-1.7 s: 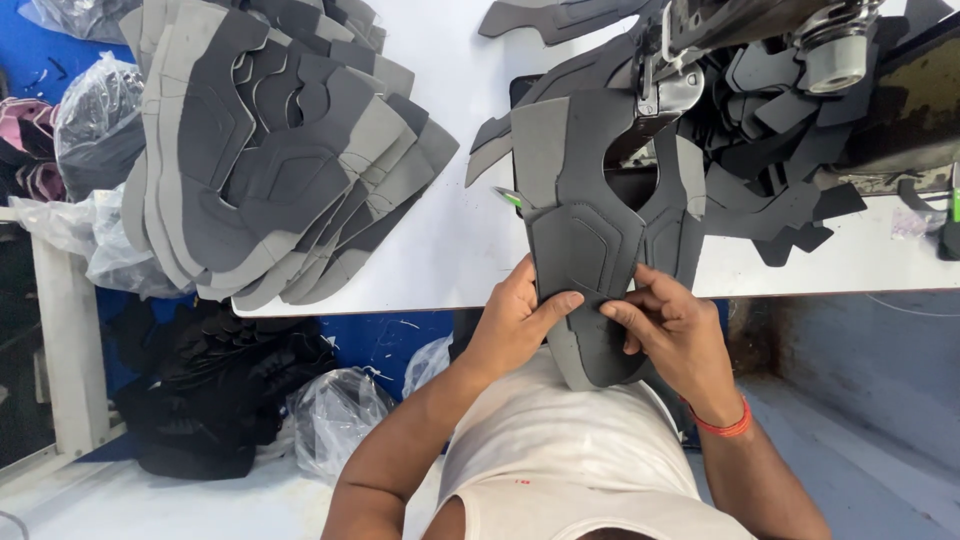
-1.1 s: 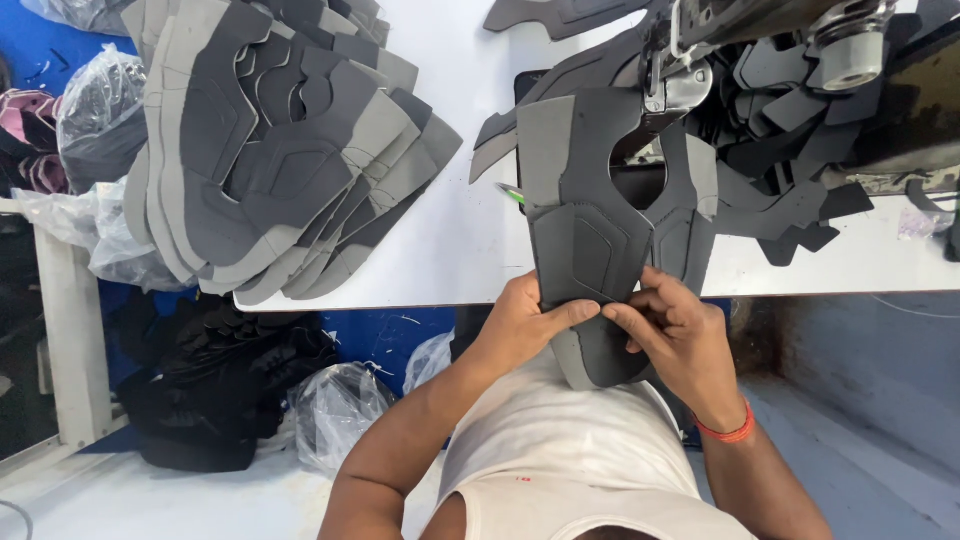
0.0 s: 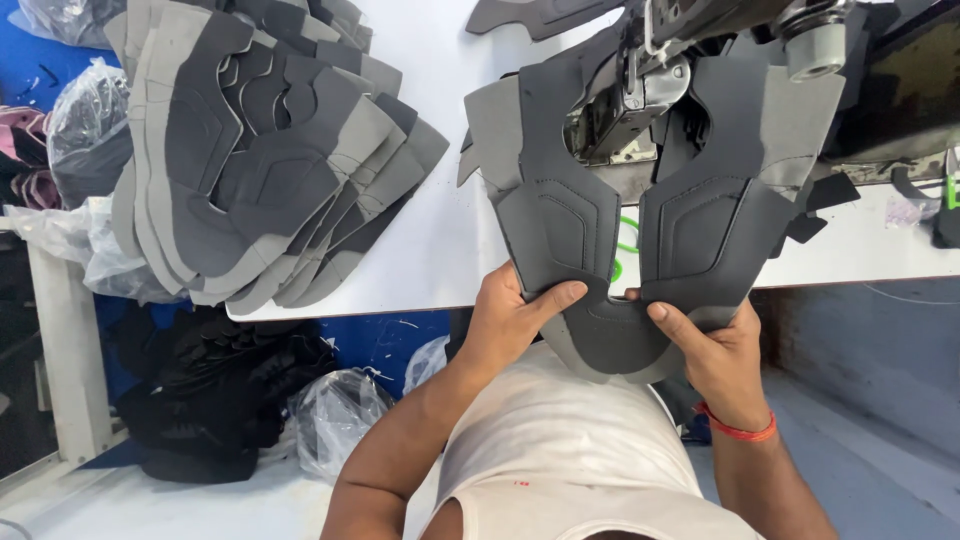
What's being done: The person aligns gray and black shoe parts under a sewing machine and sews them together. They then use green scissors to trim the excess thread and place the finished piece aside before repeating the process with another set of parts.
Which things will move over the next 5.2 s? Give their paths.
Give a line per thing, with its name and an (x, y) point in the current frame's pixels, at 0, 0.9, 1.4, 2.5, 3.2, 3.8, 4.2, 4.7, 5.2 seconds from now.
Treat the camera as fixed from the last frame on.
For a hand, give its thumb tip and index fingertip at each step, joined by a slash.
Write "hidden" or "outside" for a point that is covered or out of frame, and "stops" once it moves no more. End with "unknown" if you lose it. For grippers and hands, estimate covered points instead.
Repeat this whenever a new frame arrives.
left hand: (580, 287)/(579, 270) (593, 294)/(590, 280) (596, 295)/(596, 280) (597, 292)/(596, 281) (598, 295)/(598, 279) (592, 290)/(592, 276) (597, 296)/(599, 277) (594, 310)/(597, 285) (550, 273)/(567, 251)
right hand: (653, 306)/(653, 286) (725, 284)/(692, 262) (722, 280)/(710, 263) (718, 280)/(715, 259) (705, 279)/(716, 259) (710, 271)/(719, 245) (664, 291)/(660, 257) (629, 310)/(625, 283) (626, 304)/(625, 282)

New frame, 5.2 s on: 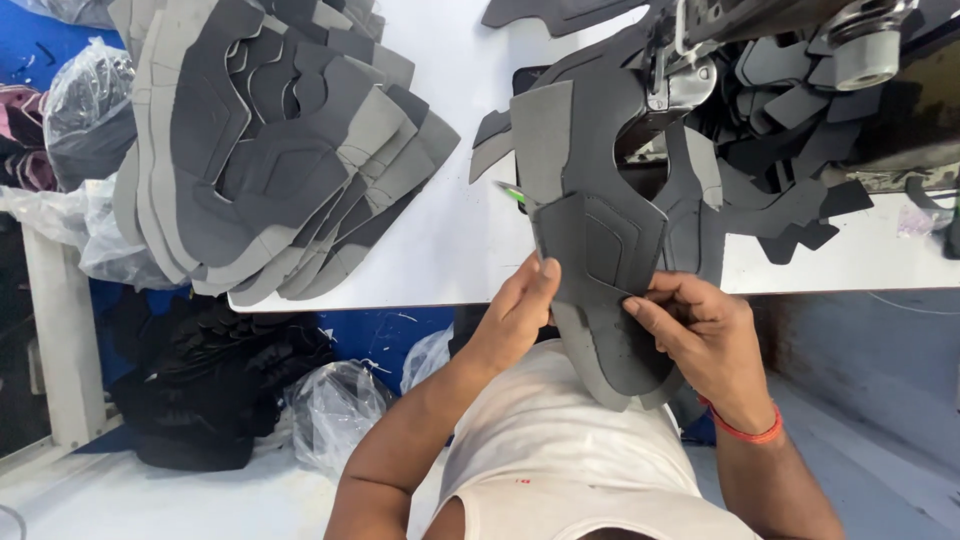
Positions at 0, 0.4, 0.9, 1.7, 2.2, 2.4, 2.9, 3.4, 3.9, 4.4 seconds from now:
gray and black shoe upper: (612, 251) (610, 252) (603, 246) (806, 373) (641, 253) (645, 255) (648, 246) (630, 250) (614, 249) (630, 232)
left hand: (563, 272)/(579, 251) (594, 313)/(590, 264) (578, 303)/(581, 287) (587, 303)/(598, 296) (612, 313)/(601, 271) (613, 314)/(605, 281) (620, 306)/(612, 279) (628, 320)/(626, 295) (620, 298)/(614, 276) (614, 288)/(608, 269)
right hand: (637, 306)/(637, 283) (634, 310)/(635, 287) (633, 309)/(632, 293) (863, 339)/(827, 323) (658, 321)/(664, 311) (664, 323)/(667, 309) (665, 314)/(671, 300) (654, 329)/(660, 313) (730, 294)/(715, 255) (694, 307)/(731, 267)

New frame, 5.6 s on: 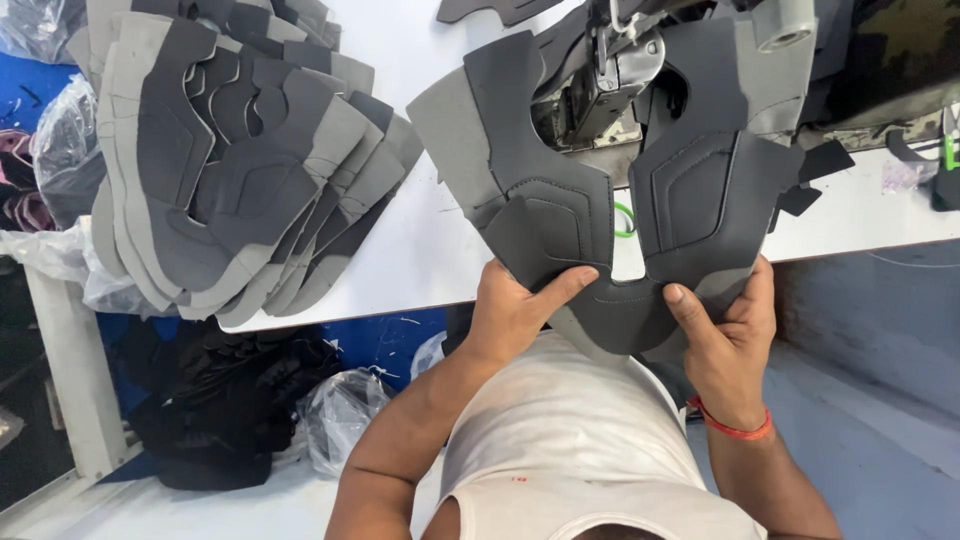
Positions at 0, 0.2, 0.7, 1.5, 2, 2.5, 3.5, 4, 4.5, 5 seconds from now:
gray and black shoe upper: (603, 218) (601, 218) (603, 217) (592, 240) (615, 237) stops
left hand: (591, 277)/(581, 256) (589, 276)/(582, 254) (591, 276)/(584, 254) (605, 304)/(598, 279) (608, 298)/(596, 253) (597, 280)/(587, 237) (589, 254)/(572, 244) (587, 249)/(555, 258) (598, 255)/(564, 257) (586, 247)/(562, 258)
right hand: (673, 287)/(715, 242) (673, 286)/(716, 244) (672, 287)/(713, 242) (635, 303)/(635, 275) (643, 308)/(653, 291) (652, 305)/(662, 286) (639, 308)/(656, 294) stops

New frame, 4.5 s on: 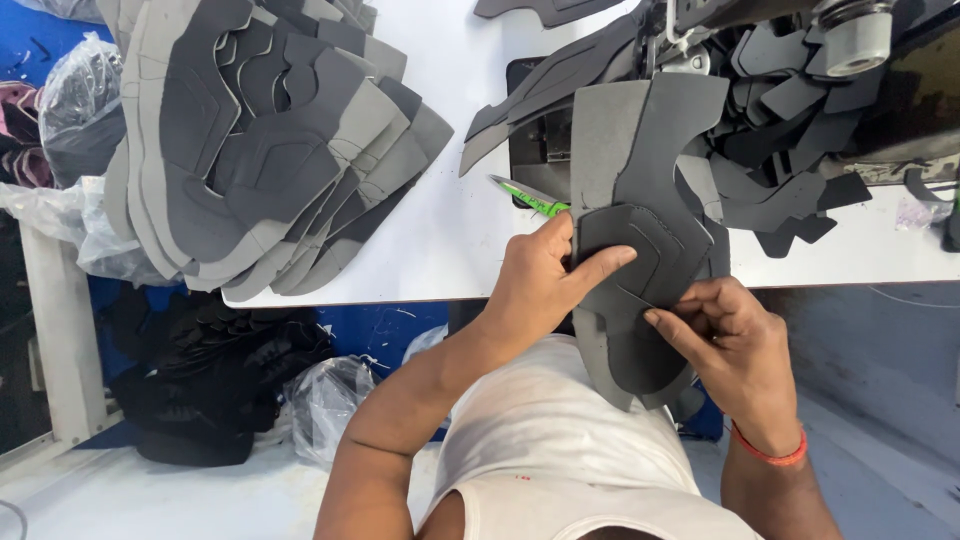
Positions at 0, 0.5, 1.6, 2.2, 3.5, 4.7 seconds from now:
gray and black shoe upper: (646, 245) (648, 242) (646, 232) (659, 199) (657, 166) (605, 160)
left hand: (628, 258)/(592, 257) (617, 249)/(589, 258) (615, 213)/(600, 226) (618, 149)/(615, 159) (617, 116)/(582, 83) (586, 92)/(602, 18)
right hand: (660, 318)/(677, 303) (661, 318)/(676, 304) (674, 310)/(690, 292) (687, 254)/(700, 236) (680, 181)/(696, 157) (644, 149)/(676, 143)

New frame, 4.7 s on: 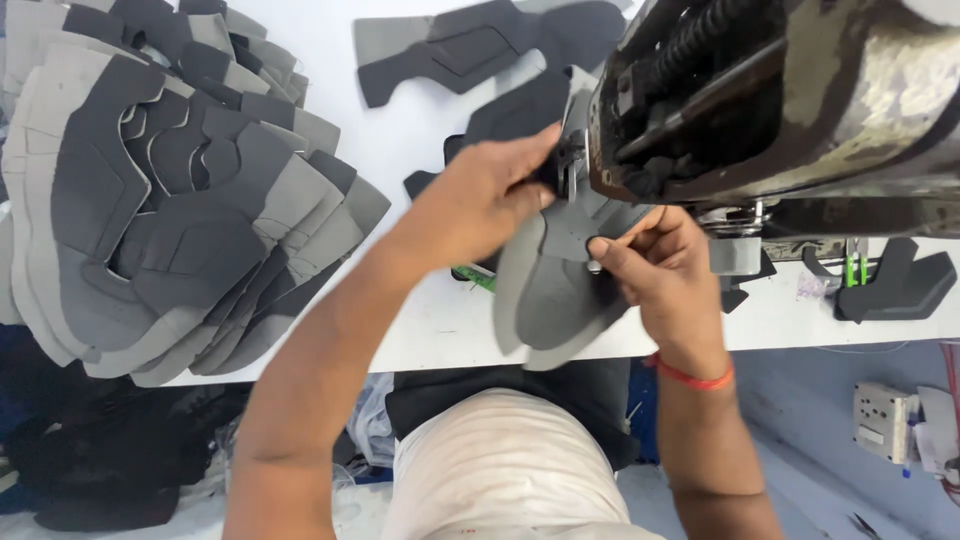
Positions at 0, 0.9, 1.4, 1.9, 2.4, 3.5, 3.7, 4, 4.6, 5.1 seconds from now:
gray and black shoe upper: (562, 255) (540, 252) (539, 238) (548, 221) (553, 220) (576, 243) (579, 242) (576, 226) (582, 230) (583, 198)
left hand: (542, 190)/(558, 119) (554, 235)/(567, 155) (555, 224)/(577, 138) (554, 188)/(571, 102) (557, 185)/(564, 91) (552, 222)/(531, 161) (555, 217)/(531, 164) (556, 206)/(528, 164) (561, 205)/(528, 142) (488, 133)/(477, 95)
right hand: (600, 243)/(631, 240) (631, 213)/(632, 213) (627, 211)/(625, 214) (569, 384)/(545, 398) (588, 275)/(554, 276) (609, 268)/(644, 230) (616, 257)/(637, 224) (636, 228)/(647, 209) (637, 245)/(663, 204) (559, 325)/(565, 293)

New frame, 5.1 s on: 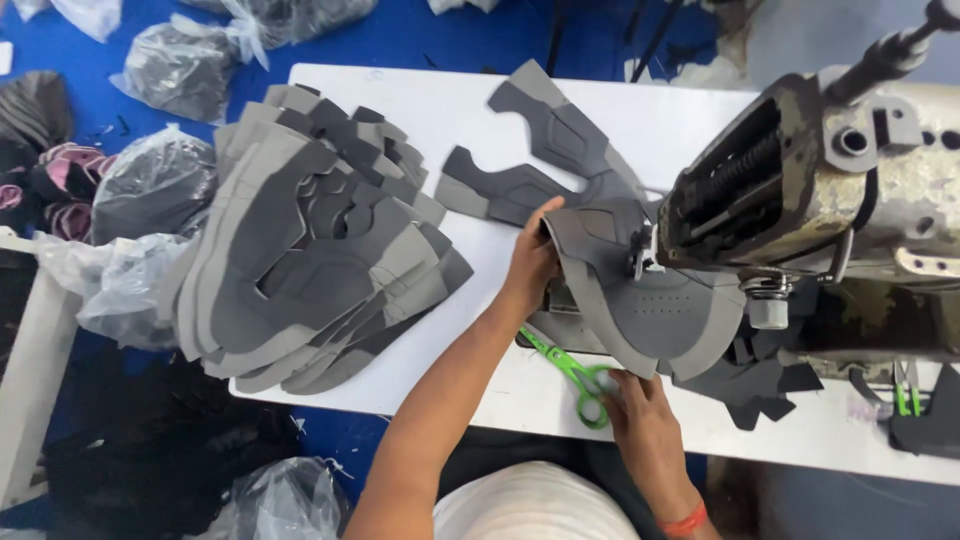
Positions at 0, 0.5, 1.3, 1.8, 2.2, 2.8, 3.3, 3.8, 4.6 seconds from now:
gray and black shoe upper: (543, 162) (543, 162) (517, 186) (515, 197) (526, 192) (500, 207) (500, 202) (501, 218) (495, 109)
green-handled scissors: (567, 368) (579, 373) (574, 376) (575, 376) (554, 391) (524, 433) (478, 399) (487, 395) (583, 357)
left hand: (563, 232)/(559, 203) (533, 211)/(534, 204) (537, 276)/(515, 221) (503, 265)/(505, 233) (497, 257)/(489, 259) (484, 302)/(474, 275) (489, 318)/(482, 281) (486, 309)/(479, 288) (525, 286)/(531, 292)
right hand: (603, 401)/(612, 373) (593, 420)/(610, 408) (598, 414)/(612, 410) (603, 414)/(613, 404) (576, 427)/(580, 429) (561, 469)/(574, 475) (517, 423)/(533, 428) (555, 425)/(543, 421) (620, 398)/(625, 380)

